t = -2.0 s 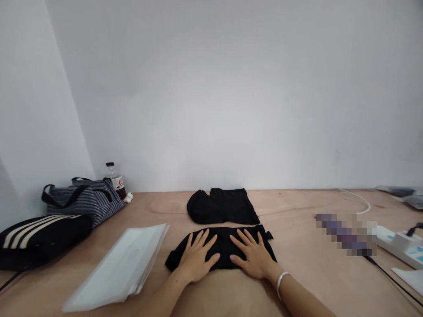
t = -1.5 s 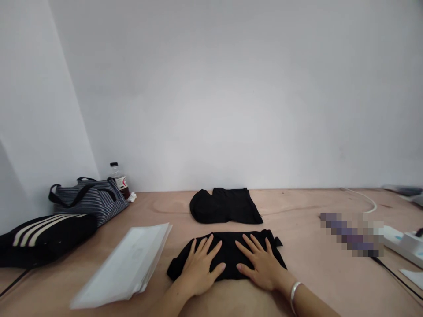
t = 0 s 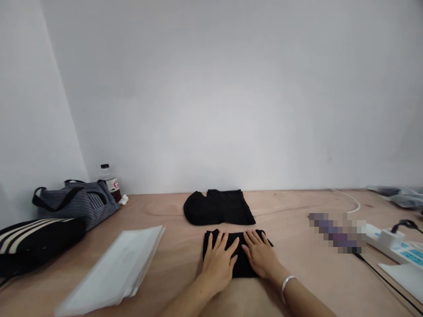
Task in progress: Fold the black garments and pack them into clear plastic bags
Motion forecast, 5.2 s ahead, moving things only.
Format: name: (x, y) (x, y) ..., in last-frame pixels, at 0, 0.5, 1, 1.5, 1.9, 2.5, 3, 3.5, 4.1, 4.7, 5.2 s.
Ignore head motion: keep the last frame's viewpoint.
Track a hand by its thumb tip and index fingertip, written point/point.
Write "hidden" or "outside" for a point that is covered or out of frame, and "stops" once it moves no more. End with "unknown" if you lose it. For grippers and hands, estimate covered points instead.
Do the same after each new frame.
black balaclava: (238, 253) (238, 254) (236, 255) (237, 254) (225, 254) (221, 251) (222, 251) (223, 252) (222, 255) (222, 251) (225, 257)
left hand: (237, 258)/(239, 239) (242, 269)/(236, 243) (219, 281)/(206, 240) (217, 296)/(198, 250) (211, 308)/(193, 256) (212, 310)/(193, 257) (212, 312)/(194, 258) (224, 284)/(224, 241) (221, 291)/(220, 247) (209, 262)/(212, 238) (211, 244)/(207, 232)

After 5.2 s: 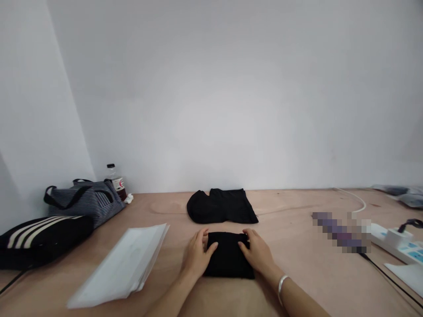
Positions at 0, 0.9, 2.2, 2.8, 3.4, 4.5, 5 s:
black balaclava: (228, 254) (228, 256) (237, 253) (245, 248) (243, 253) (240, 257) (239, 273)
clear plastic zip bag: (122, 263) (122, 263) (149, 248) (203, 260) (205, 259) (204, 256) (209, 249)
left hand: (214, 242)/(210, 230) (223, 253)/(222, 236) (164, 231)/(164, 236) (220, 245)/(222, 250) (219, 245)/(222, 251) (221, 239)/(226, 247) (229, 249)/(236, 247)

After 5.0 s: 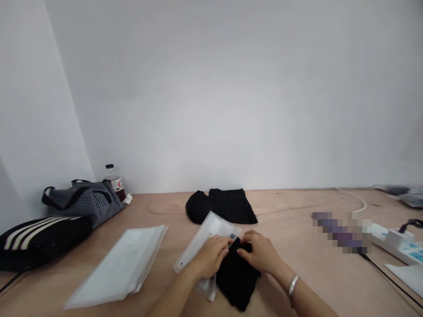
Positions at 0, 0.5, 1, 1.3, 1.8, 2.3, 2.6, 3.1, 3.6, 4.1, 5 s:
black balaclava: (237, 274) (232, 276) (225, 274) (223, 266) (227, 262) (227, 262) (227, 259) (226, 253) (225, 259) (227, 256) (227, 248)
clear plastic zip bag: (207, 249) (214, 245) (223, 242) (223, 240) (224, 240) (225, 243) (225, 243) (225, 241) (224, 246) stops
left hand: (227, 249)/(234, 247) (225, 262)/(226, 248) (221, 267)/(228, 252) (223, 285)/(226, 253) (219, 279)/(223, 245) (218, 280)/(224, 257) (219, 274)/(227, 258) (217, 264)/(223, 251) (218, 272)/(226, 254) (220, 267)/(224, 249) (220, 258)/(229, 254)
right hand: (239, 249)/(238, 243) (246, 300)/(229, 251) (229, 298)/(225, 250) (225, 280)/(224, 249) (239, 286)/(233, 240) (238, 290)/(231, 260) (238, 278)/(233, 268) (239, 270)/(229, 257) (238, 277)/(230, 264) (239, 270)/(234, 248) (235, 266)/(236, 251)

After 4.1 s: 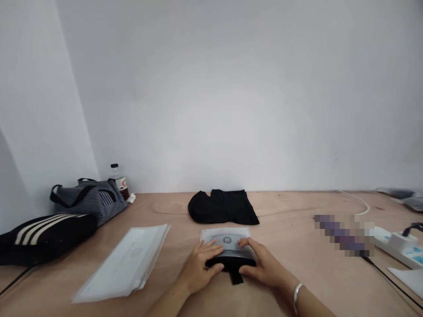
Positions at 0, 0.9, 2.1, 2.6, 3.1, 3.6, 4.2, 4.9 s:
black balaclava: (229, 255) (229, 248) (231, 244) (229, 245) (230, 244) (229, 246) (228, 244) (295, 256)
clear plastic zip bag: (227, 245) (228, 245) (231, 245) (229, 246) (230, 245) (229, 246) (228, 245) (296, 258)
left hand: (222, 266)/(227, 249) (222, 258)/(231, 254) (198, 263)/(202, 271) (200, 261)/(199, 273) (214, 250)/(222, 238) unknown
right hand: (242, 270)/(237, 248) (238, 266)/(239, 251) (207, 265)/(207, 269) (257, 264)/(258, 272) (244, 262)/(238, 246) (230, 267)/(225, 237) (222, 273)/(216, 242) (265, 246)/(265, 234)

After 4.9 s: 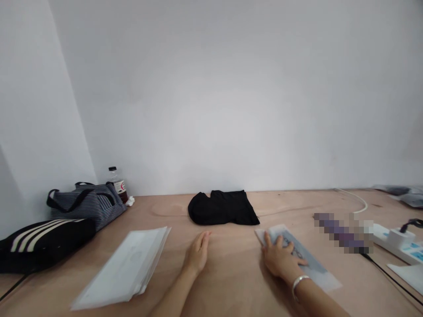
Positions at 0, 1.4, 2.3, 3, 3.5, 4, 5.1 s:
black balaclava: (295, 255) (297, 241) stops
clear plastic zip bag: (297, 257) (299, 242) stops
black balaclava: (223, 208) (222, 224) (227, 266) (226, 268) (224, 270) (225, 268) (222, 245)
left hand: (206, 233)/(212, 232) (198, 251)/(205, 257) (224, 275)/(225, 250) (220, 284)/(224, 259) unknown
right hand: (265, 246)/(265, 233) (255, 250)/(244, 246) (242, 275)/(238, 245) (253, 302)/(239, 269) outside/(249, 306) (282, 289)/(273, 296) (235, 241)/(231, 233)

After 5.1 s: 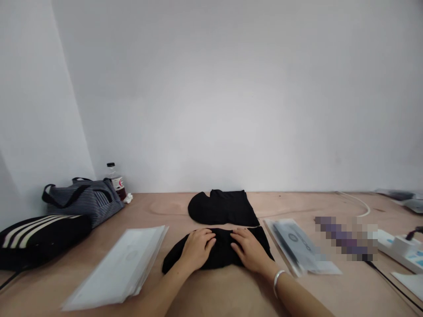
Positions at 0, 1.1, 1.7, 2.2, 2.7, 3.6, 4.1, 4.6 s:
black balaclava: (221, 248) (223, 261) (226, 262) (236, 259) stops
left hand: (214, 237)/(217, 236) (211, 251)/(211, 240) (192, 259)/(180, 252) (204, 239)/(202, 230) (233, 267)/(239, 247) (228, 266)/(227, 242) (210, 300)/(200, 249) (208, 311)/(199, 249)
right hand: (234, 244)/(230, 236) (230, 262)/(230, 244) (209, 261)/(215, 241) (215, 255)/(218, 240) (248, 253)/(248, 239) (246, 249)/(243, 234) (260, 249)/(261, 231) (265, 246)/(263, 224)

